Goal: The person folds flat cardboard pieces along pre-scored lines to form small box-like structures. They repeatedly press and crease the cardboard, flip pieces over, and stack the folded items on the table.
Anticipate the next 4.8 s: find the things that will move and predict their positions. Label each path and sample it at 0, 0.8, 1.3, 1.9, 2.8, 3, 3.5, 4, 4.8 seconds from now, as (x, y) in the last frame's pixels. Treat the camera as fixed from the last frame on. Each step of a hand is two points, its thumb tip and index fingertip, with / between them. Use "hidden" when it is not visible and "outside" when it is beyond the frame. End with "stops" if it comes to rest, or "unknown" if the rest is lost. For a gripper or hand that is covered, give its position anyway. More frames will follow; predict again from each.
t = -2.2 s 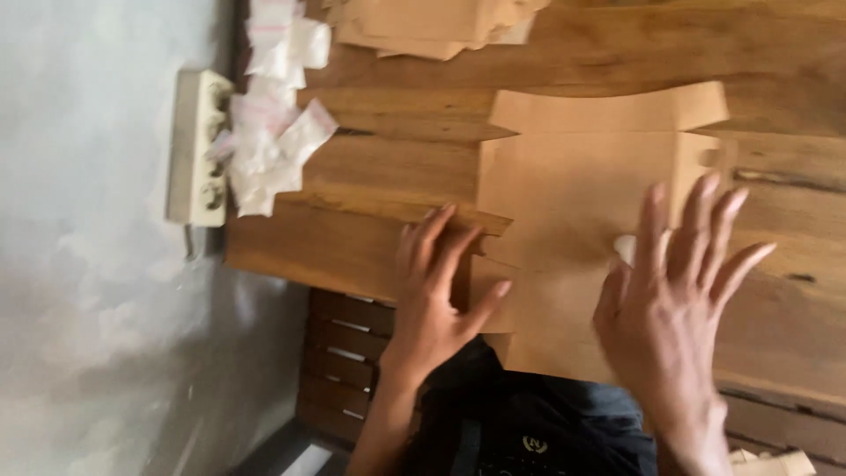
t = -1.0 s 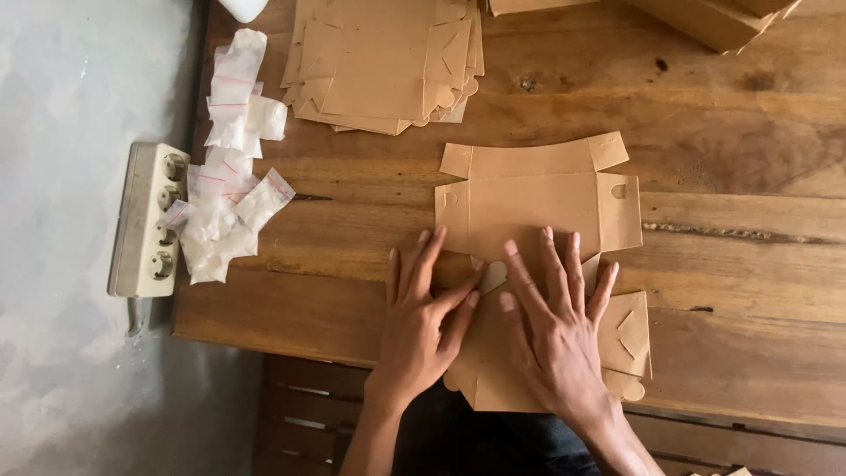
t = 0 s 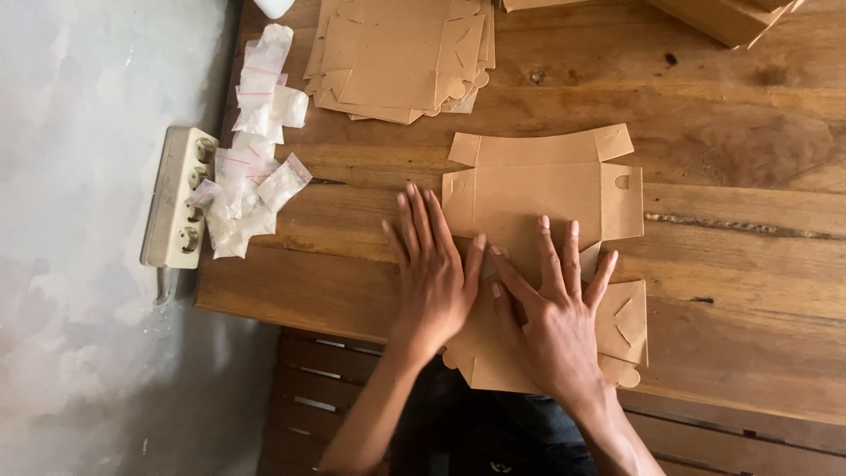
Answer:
left hand: (482, 237)/(427, 192) (479, 237)/(431, 194) (482, 273)/(435, 224) (480, 253)/(431, 209) (481, 274)/(433, 226) (484, 266)/(431, 221) (484, 226)/(423, 188) (484, 278)/(428, 232) (482, 274)/(498, 253)
right hand: (497, 289)/(489, 252) (499, 290)/(491, 252) (498, 292)/(492, 253) (500, 290)/(490, 252) (498, 291)/(492, 251) (499, 290)/(491, 251) (498, 290)/(490, 251) (499, 290)/(491, 251) (529, 297)/(530, 253)

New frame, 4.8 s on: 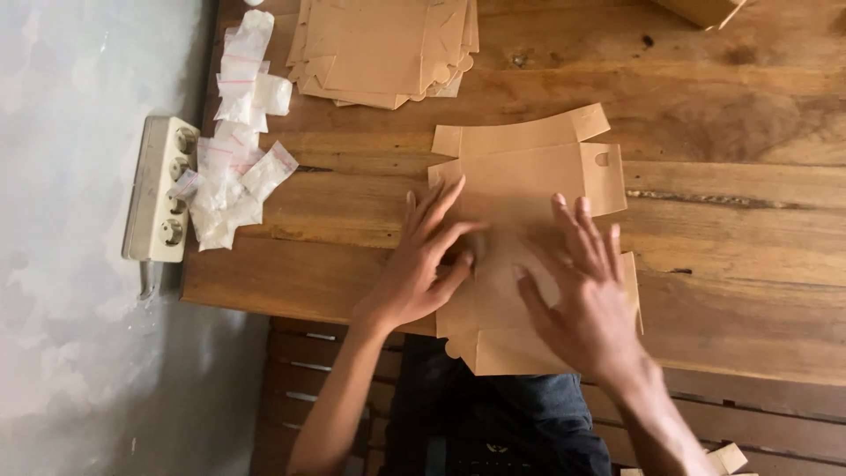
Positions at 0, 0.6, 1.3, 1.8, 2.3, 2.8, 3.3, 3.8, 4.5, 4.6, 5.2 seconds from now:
flat brown cardboard box blank: (531, 245) (524, 247) (546, 301) (541, 237) (528, 253) (534, 250) (534, 250) (534, 252) (530, 255) stops
left hand: (471, 254)/(486, 232) (450, 303)/(454, 246) (439, 405)/(463, 345) (385, 227)/(400, 185) (484, 275)/(460, 229) (539, 282)/(527, 244) (570, 303)/(556, 222) (572, 306)/(557, 222) (565, 266)/(560, 193) stops
right hand: (517, 273)/(517, 231) (619, 278)/(626, 224) (675, 375)/(688, 297) (626, 259)/(634, 263) (575, 253)/(577, 238) (630, 232)/(641, 203) (617, 230)/(625, 200) (567, 240)/(561, 212) (584, 234)/(649, 181) (585, 232)/(651, 179) (582, 166)/(664, 119)

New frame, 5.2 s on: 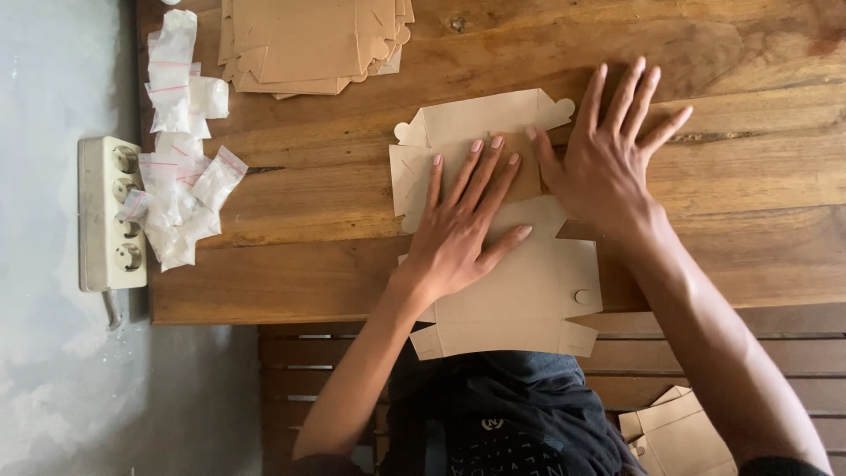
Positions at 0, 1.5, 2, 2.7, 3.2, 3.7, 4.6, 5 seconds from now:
right hand: (532, 124)/(608, 62) (523, 121)/(583, 48) (528, 213)/(582, 136) (522, 117)/(590, 49) (527, 153)/(594, 88) (530, 167)/(589, 106) (526, 163)/(599, 89) (536, 201)/(595, 133)

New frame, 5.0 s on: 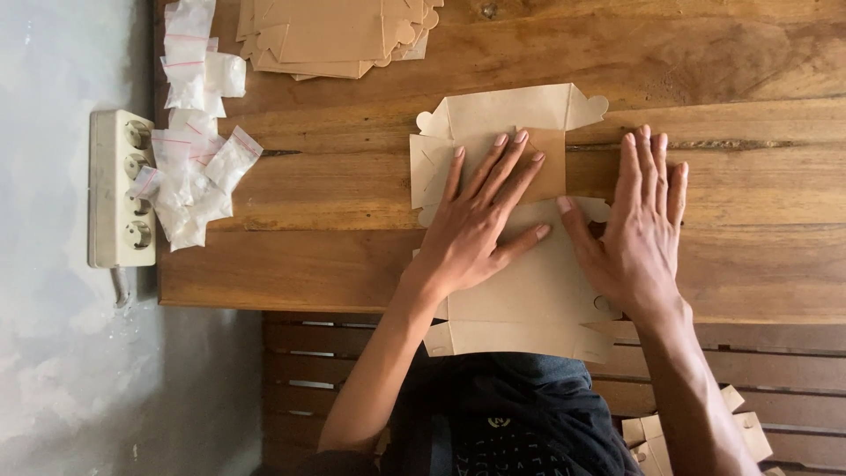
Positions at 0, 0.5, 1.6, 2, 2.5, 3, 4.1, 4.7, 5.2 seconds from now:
left hand: (549, 229)/(540, 154) (550, 229)/(540, 155) (472, 229)/(408, 167) (497, 250)/(479, 191) (461, 166)/(420, 113) (457, 127)/(418, 75) (463, 124)/(400, 78) (457, 193)/(407, 144) (461, 170)/(405, 123)
right hand: (562, 202)/(629, 134) (558, 119)/(635, 49) (549, 223)/(548, 141) (524, 220)/(518, 146) (490, 221)/(481, 165) stops

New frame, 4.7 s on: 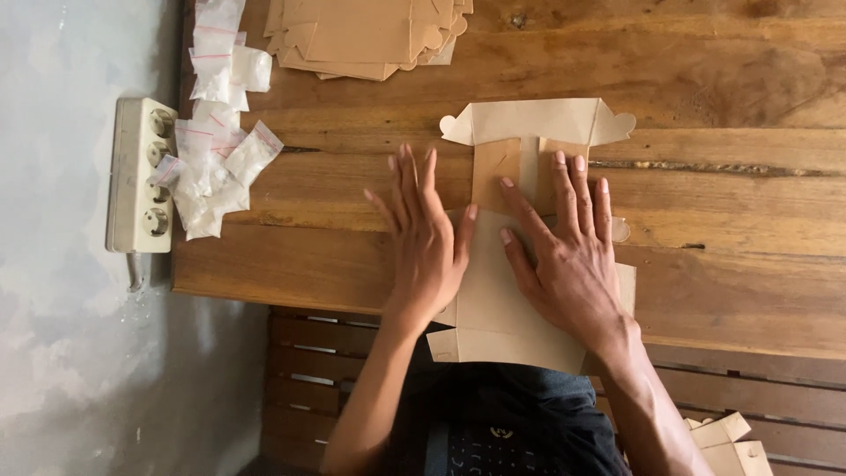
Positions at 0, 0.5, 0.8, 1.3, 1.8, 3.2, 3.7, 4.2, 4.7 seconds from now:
flat brown cardboard box blank: (527, 231) (527, 233) (528, 232) (526, 233) (524, 232) (520, 229) (480, 257) (520, 233) (528, 230)
left hand: (475, 204)/(428, 152) (480, 180)/(427, 130) (481, 145)/(436, 96) (478, 165)/(429, 113) (472, 203)/(415, 156) (485, 266)/(400, 200) (385, 255)/(408, 231) (452, 205)/(435, 166) (557, 245)/(520, 165)
right hand: (506, 232)/(503, 179) (506, 234)/(503, 180) (507, 233)/(504, 180) (506, 234)/(503, 180) (505, 232)/(502, 180) (466, 210)/(473, 198) (576, 179)/(574, 201) (634, 191)/(616, 182) (570, 212)/(565, 191)

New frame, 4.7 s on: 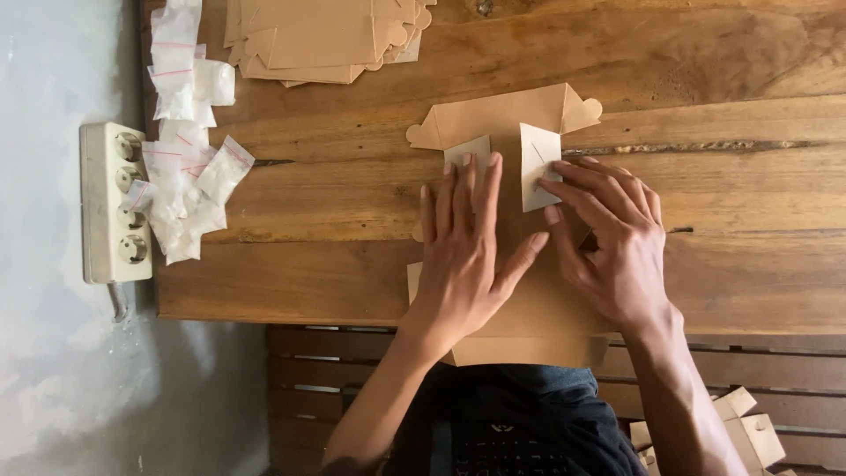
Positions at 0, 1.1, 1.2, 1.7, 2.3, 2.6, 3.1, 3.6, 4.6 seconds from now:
left hand: (541, 240)/(496, 161) (543, 244)/(522, 172) stops
right hand: (552, 205)/(544, 183) (547, 185)/(627, 114) (551, 168)/(631, 96) (557, 122)/(640, 52) (559, 177)/(638, 108) (556, 116)/(645, 51) (558, 173)/(641, 105) (558, 159)/(633, 95) (553, 208)/(618, 145)

